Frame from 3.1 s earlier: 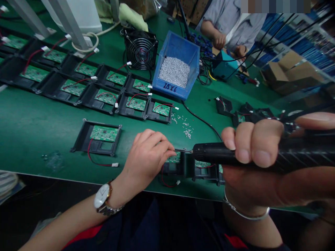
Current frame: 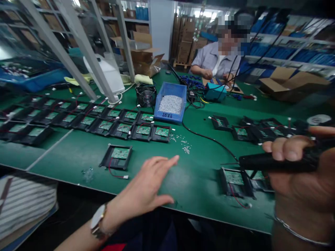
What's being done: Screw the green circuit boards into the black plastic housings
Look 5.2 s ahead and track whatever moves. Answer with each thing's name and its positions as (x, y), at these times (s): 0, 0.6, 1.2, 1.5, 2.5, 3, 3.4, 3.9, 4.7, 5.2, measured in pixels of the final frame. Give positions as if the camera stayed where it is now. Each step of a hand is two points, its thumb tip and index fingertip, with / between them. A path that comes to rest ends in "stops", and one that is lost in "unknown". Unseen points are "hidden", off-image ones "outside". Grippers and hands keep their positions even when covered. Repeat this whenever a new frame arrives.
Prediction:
black electric screwdriver: (293, 160) (229, 124) (224, 124) (214, 135) (205, 150) (204, 155) (196, 156) (215, 134) (211, 138) (201, 144)
black housing with green circuit board: (117, 157) (121, 159) (164, 171) (169, 172) (172, 174) (173, 175) (173, 175) (173, 175) (171, 173) (169, 171)
left hand: (168, 199)/(177, 157) (111, 162)/(116, 147) (156, 181)/(159, 158) (170, 175)/(167, 154) (171, 179)/(173, 168) (170, 175)/(174, 169) (171, 176)/(174, 170) (171, 177)/(173, 169) (176, 167)/(172, 155) (169, 158)/(169, 159)
right hand: outside/(318, 132) (213, 121)/(218, 117) (213, 123)/(215, 116) (236, 129)/(221, 119) (216, 153)/(213, 141) (200, 157)/(205, 146) (186, 159)/(194, 150) (214, 128)/(218, 123) (221, 129)/(218, 122) (218, 125)/(214, 126)

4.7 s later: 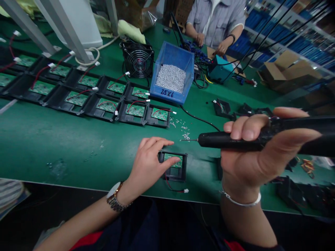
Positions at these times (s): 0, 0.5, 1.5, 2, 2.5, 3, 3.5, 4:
black electric screwdriver: (262, 139) (256, 152) (223, 152) (213, 157) (259, 123) (248, 121) (260, 147) (261, 160)
left hand: (177, 158)/(173, 145) (172, 150)/(172, 152) (168, 166)/(171, 153) (168, 163)/(169, 157) (169, 163)/(172, 152) (172, 161)/(171, 149) (176, 151)/(175, 145) (181, 164)/(180, 148)

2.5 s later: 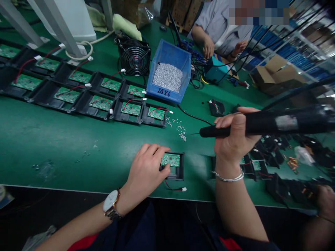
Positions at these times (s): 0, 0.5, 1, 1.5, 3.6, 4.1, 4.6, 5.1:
black electric screwdriver: (254, 123) (243, 121) (256, 146) (257, 159) hidden hidden hidden (260, 116)
black housing with green circuit board: (171, 165) (172, 164) (172, 165) (172, 165) (232, 177) (250, 176) stops
black housing with green circuit board: (155, 116) (155, 116) (155, 116) (155, 116) (155, 116) (155, 116) (155, 116) (159, 153)
black housing with green circuit board: (129, 111) (129, 111) (129, 111) (129, 111) (129, 111) (129, 111) (128, 113) (128, 150)
left hand: (165, 163)/(169, 151) (169, 160)/(168, 149) (172, 150)/(172, 144) (177, 164)/(177, 147) (226, 192)/(221, 163) (202, 154)/(201, 131) (147, 127)/(147, 126) (143, 165)/(150, 163)
right hand: (243, 114)/(244, 112) (226, 113)/(229, 112) outside/(287, 124) (328, 160)/(285, 139) unknown

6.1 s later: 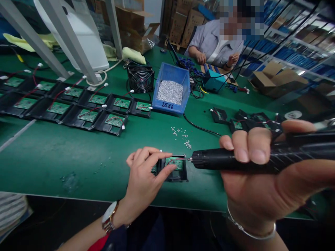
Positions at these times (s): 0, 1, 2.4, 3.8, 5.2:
black electric screwdriver: (259, 157) (262, 165) (239, 157) (221, 121) (241, 157)
left hand: (170, 161)/(169, 157) (172, 168)/(173, 161) (173, 165)/(172, 160) (176, 168)/(171, 157) (179, 185)/(174, 150)

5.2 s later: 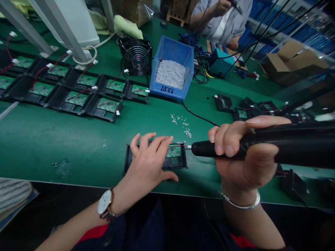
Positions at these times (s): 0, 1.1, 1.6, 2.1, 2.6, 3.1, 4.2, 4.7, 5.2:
black electric screwdriver: (256, 145) (242, 135) (234, 105) (244, 128) (248, 145) (242, 146) (212, 143) (230, 120) (230, 137)
black housing with green circuit board: (138, 159) (139, 159) (139, 158) hidden hidden hidden (139, 158) (139, 160) (149, 164)
left hand: (176, 173)/(172, 138) (168, 167)/(170, 143) (170, 171)/(172, 143) (172, 149)/(169, 136) (169, 148)/(168, 150) (172, 160)/(169, 144) (167, 164)/(169, 146) (174, 176)/(173, 147) (164, 151)/(163, 146)
right hand: (267, 152)/(256, 127) (234, 136)/(237, 119) (209, 102)/(218, 97) unknown

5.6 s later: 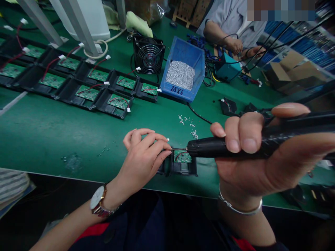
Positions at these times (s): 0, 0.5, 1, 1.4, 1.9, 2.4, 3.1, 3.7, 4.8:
black electric screwdriver: (256, 143) (241, 142) (223, 141) (204, 141) (195, 140) (196, 145) (257, 117) (258, 134) (250, 146)
black housing with green circuit board: (158, 164) (154, 161) (153, 158) (154, 158) (153, 159) (153, 159) (169, 162) stops
left hand: (167, 149)/(169, 151) (160, 147)/(162, 150) (157, 162)/(156, 148) (151, 158)/(154, 154) (151, 157)/(154, 155) (151, 155)/(155, 155) (168, 163)/(168, 156) (174, 149)/(171, 143) (171, 153)/(164, 154)

